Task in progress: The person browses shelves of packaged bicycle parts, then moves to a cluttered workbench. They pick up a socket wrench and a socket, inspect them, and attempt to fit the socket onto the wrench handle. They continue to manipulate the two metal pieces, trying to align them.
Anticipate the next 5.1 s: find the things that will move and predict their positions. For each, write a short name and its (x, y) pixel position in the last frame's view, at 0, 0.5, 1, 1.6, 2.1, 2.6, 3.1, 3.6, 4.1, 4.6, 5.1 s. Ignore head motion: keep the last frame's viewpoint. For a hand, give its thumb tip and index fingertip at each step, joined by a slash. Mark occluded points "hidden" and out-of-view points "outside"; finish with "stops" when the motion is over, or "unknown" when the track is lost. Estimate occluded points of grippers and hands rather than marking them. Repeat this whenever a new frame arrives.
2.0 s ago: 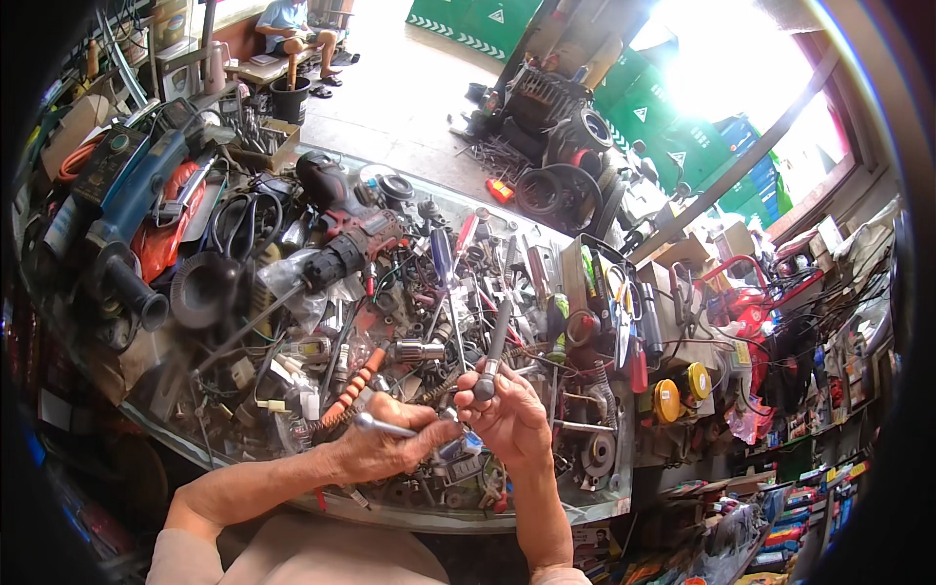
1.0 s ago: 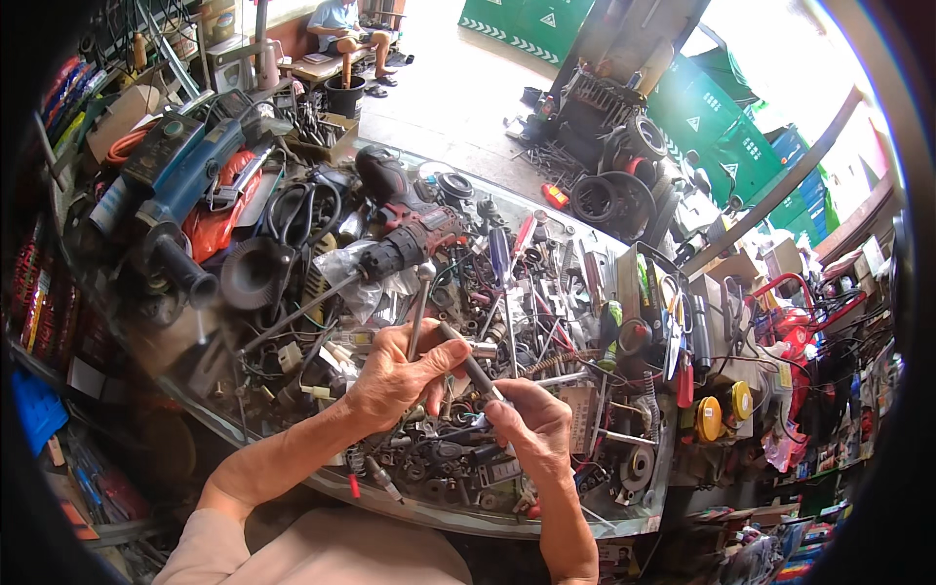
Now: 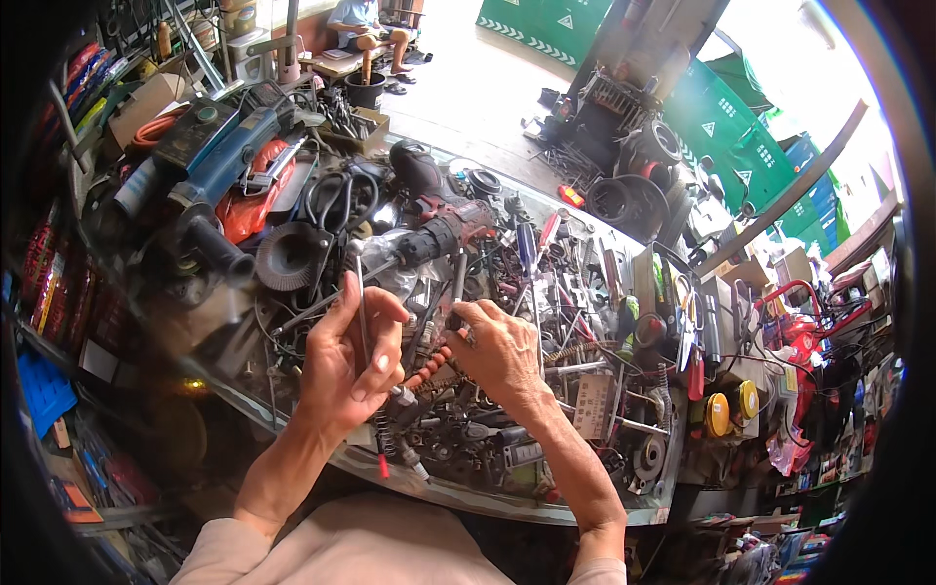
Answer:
silver L-shaped wrench handle with ball end: (363, 314) (413, 292) (387, 290) (469, 387) (469, 414) (526, 370) (530, 358) (472, 288) (449, 283) (446, 290) (450, 300)
left hand: (340, 274)/(401, 314) (407, 241)/(462, 292) (373, 246)/(419, 282) (446, 364)/(511, 414) (512, 443)/(507, 442) (557, 401)/(548, 400) (563, 389)/(554, 386) (505, 306)/(497, 309) (470, 302)/(454, 310) (456, 296)/(434, 317) (481, 406)/(477, 398)
right hand: (451, 333)/(458, 312) (471, 398)/(491, 399) (595, 409)/(588, 401) (483, 498)/(473, 493) (546, 450)/(537, 461) (576, 421)/(567, 416) (604, 405)/(580, 420) (580, 420)/(575, 407) (594, 424)/(582, 403) (582, 422)/(578, 403) (577, 425)/(577, 407)

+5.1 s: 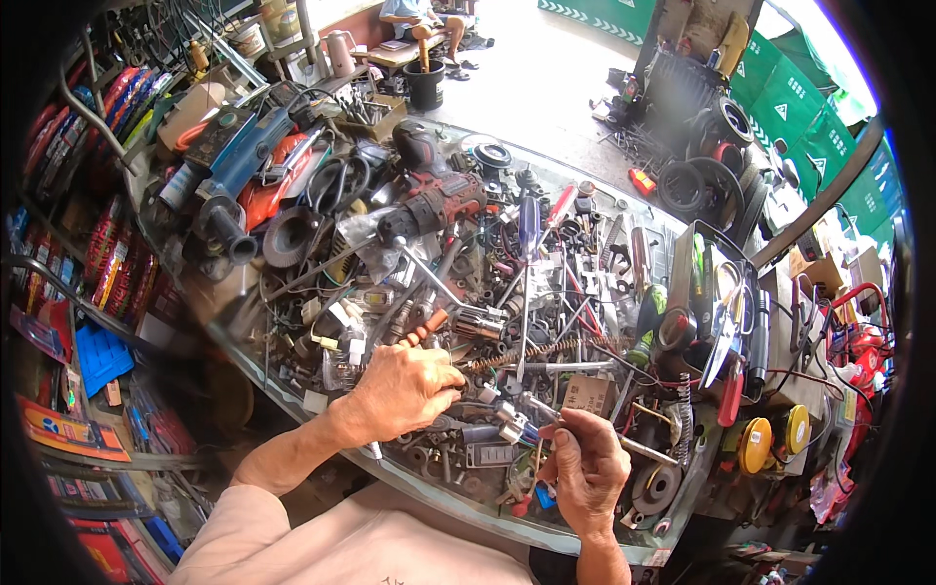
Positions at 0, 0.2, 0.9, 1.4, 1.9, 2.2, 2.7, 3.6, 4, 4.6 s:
slim grey threaded rod: (550, 414) (549, 413) (551, 414) (579, 420) (604, 426) (594, 429) (584, 427) (591, 431) (591, 430) (583, 438)
small silver socket nut: hidden hidden hidden (508, 365) (581, 400) (573, 407) (563, 405) (575, 413) (573, 417) (571, 427)
left hand: (457, 395)/(457, 385) (449, 393)/(451, 387) (456, 397)/(452, 382) (488, 348)/(513, 349) (575, 393)/(591, 386) (563, 423)/(582, 392) (560, 419)/(573, 392) (570, 434)/(590, 402) (567, 435)/(581, 403) (566, 450)/(581, 414)
right hand: (558, 436)/(566, 415) (557, 436)/(564, 415) (558, 436)/(565, 416) (585, 438)/(589, 421) (596, 440)/(606, 420) (589, 442)/(594, 420) (593, 434)/(598, 422) (586, 441)/(596, 425) (588, 434)/(596, 425) (594, 435)/(585, 433)

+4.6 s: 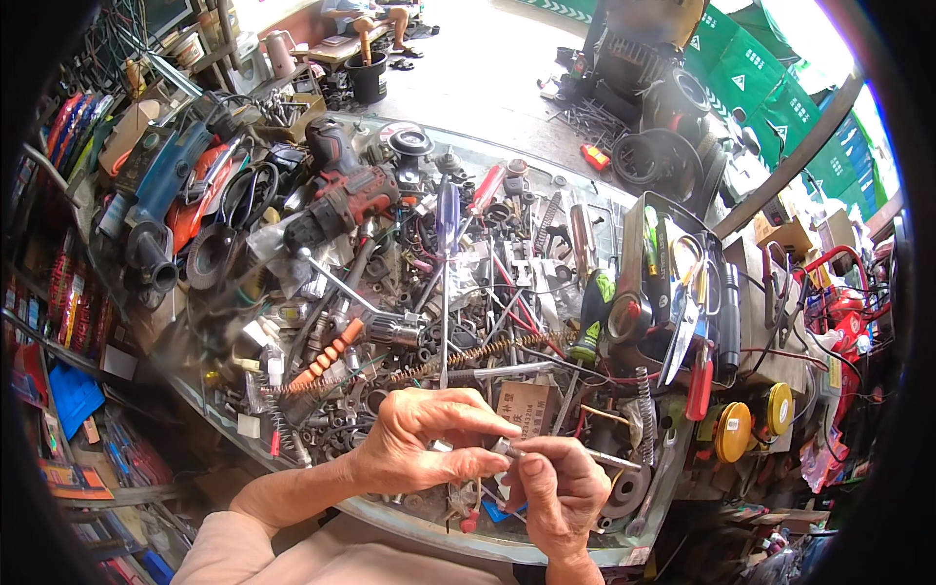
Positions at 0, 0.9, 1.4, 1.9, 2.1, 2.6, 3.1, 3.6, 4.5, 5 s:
silver L-shaped wrench handle with ball end: (341, 284) (341, 284) (341, 284) (341, 284) (341, 284) (367, 294) (361, 348) (427, 395) (447, 378) (485, 396)
slim grey threaded rod: (519, 455) (523, 441) (560, 471) hidden hidden hidden hidden hidden hidden hidden
small silver socket nut: (502, 446) (470, 387) (491, 426) hidden hidden hidden (473, 399) (495, 386) (488, 384) (525, 403)
left hand: (498, 471)/(512, 430) (476, 400)/(485, 367) (496, 434)/(510, 414) (470, 462)/(496, 435) (376, 333)/(388, 317) (384, 318)/(399, 306) (434, 410)/(453, 395) (430, 404)/(445, 406) (444, 381)/(448, 399) (477, 402)/(476, 405)
right hand: (531, 452)/(524, 447) (540, 443)/(540, 435) (576, 436)/(561, 456) (491, 441)/(508, 438) (496, 422)/(516, 420) (500, 376)/(522, 377) (484, 395)/(483, 393) (504, 397)/(523, 351) (466, 410)/(500, 361) (504, 415)/(522, 365)

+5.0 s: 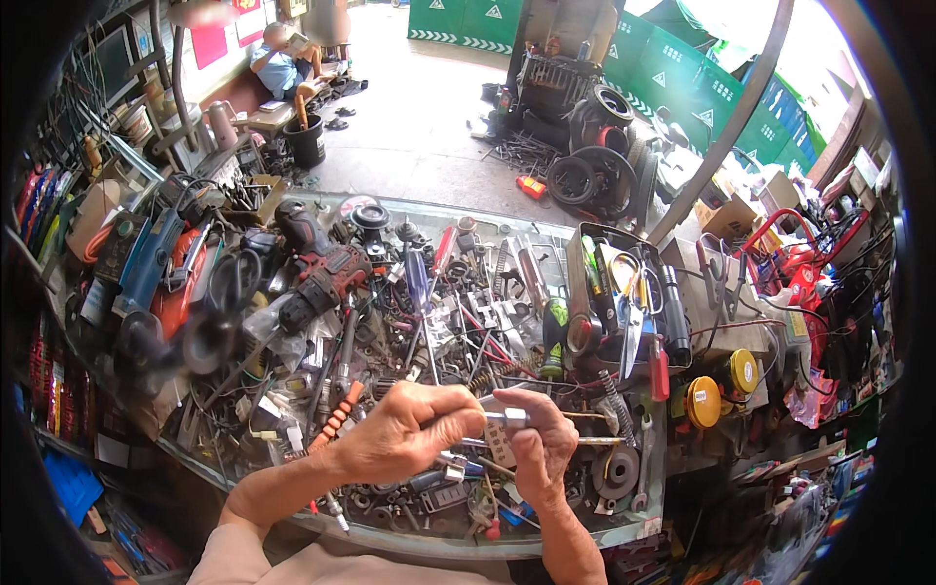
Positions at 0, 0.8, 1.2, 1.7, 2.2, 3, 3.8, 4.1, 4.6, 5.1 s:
silver L-shaped wrench handle with ball end: (486, 417) (482, 410) (473, 406) (476, 417) (485, 420) (487, 413) (467, 410) stops
small silver socket nut: (515, 418) (501, 408) (506, 395) (510, 408) (512, 421) (511, 416) (508, 411) stops
left hand: (480, 424)/(478, 427) (483, 398)/(474, 429) (478, 389)/(472, 426) (477, 408)/(478, 432) (485, 423)/(479, 430) (482, 420)/(476, 425) (484, 419)/(483, 415) (486, 421)/(488, 417) (487, 423)/(497, 404) (483, 421)/(487, 412)
right hand: (502, 430)/(506, 391) (522, 397)/(507, 385) (523, 392)/(507, 385) (528, 408)/(513, 400) (522, 403)/(503, 417) (519, 408)/(501, 406) (512, 414)/(507, 398) (509, 412)/(500, 405) (506, 418)/(502, 400) (502, 418)/(496, 411)

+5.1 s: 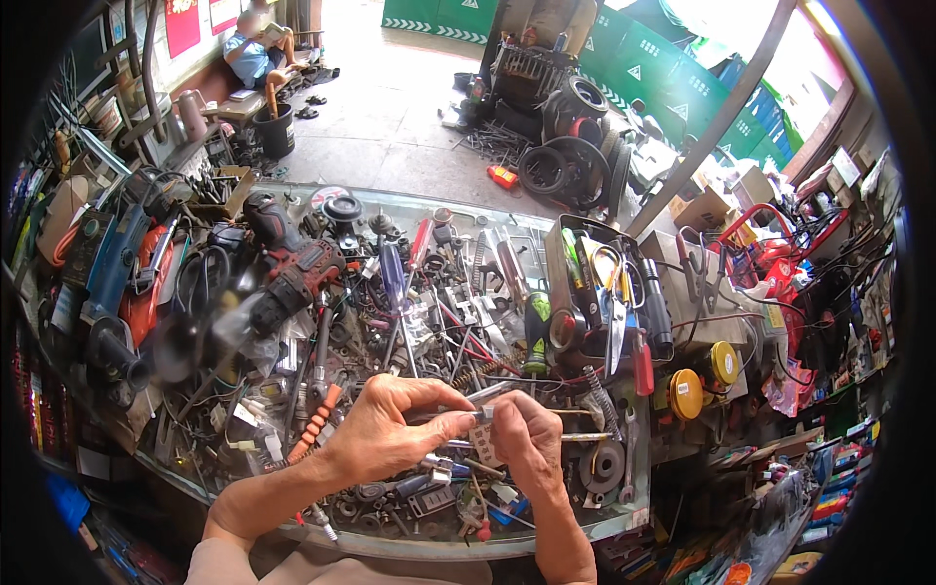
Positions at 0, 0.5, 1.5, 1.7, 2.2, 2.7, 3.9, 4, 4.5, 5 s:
small silver socket nut: (488, 414) (492, 416) (494, 419) (492, 413) (484, 417) (492, 413) (492, 417) (487, 418) (487, 410) (508, 413)
right hand: (488, 418)/(481, 410) (487, 416)/(480, 404) (487, 416)/(474, 423) (492, 409)/(477, 419) (486, 420)/(478, 411) (493, 414)/(486, 397) (499, 402)/(483, 402) (494, 407)/(479, 408) (503, 393)/(489, 412) (512, 424)/(496, 385)

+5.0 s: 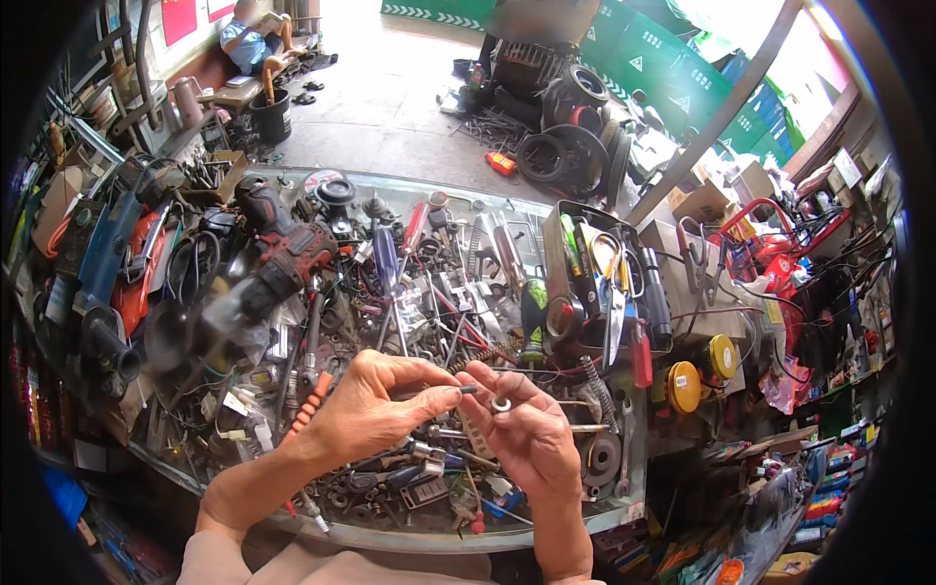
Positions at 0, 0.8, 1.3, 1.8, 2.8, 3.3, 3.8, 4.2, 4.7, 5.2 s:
silver L-shaped wrench handle with ball end: (442, 389) (452, 409) (448, 411) (439, 416) (436, 418) (436, 432) (320, 379) (315, 377) (328, 386) hidden
slim grey threaded rod: hidden hidden hidden hidden hidden hidden hidden hidden (474, 411) (454, 360)
small silver socket nut: (502, 404) (512, 395) (514, 406) (495, 410) (494, 415) (496, 425) hidden hidden hidden (507, 406)
left hand: (456, 398)/(461, 388) (470, 416)/(475, 410) (474, 420)/(480, 411) (474, 423)/(482, 409) (466, 424)/(471, 414) (469, 442)/(474, 426) (413, 396)/(405, 395) (409, 396)/(410, 387) (464, 425)/(467, 396) (394, 316)/(418, 330)
right hand: (505, 415)/(489, 374) (513, 409)/(501, 377) (504, 422)/(510, 387) (491, 429)/(489, 394) (492, 432)/(491, 403) (496, 435)/(490, 415) (457, 441)/(452, 426) (458, 438)/(456, 418) (470, 427)/(476, 408) (513, 415)/(500, 385)

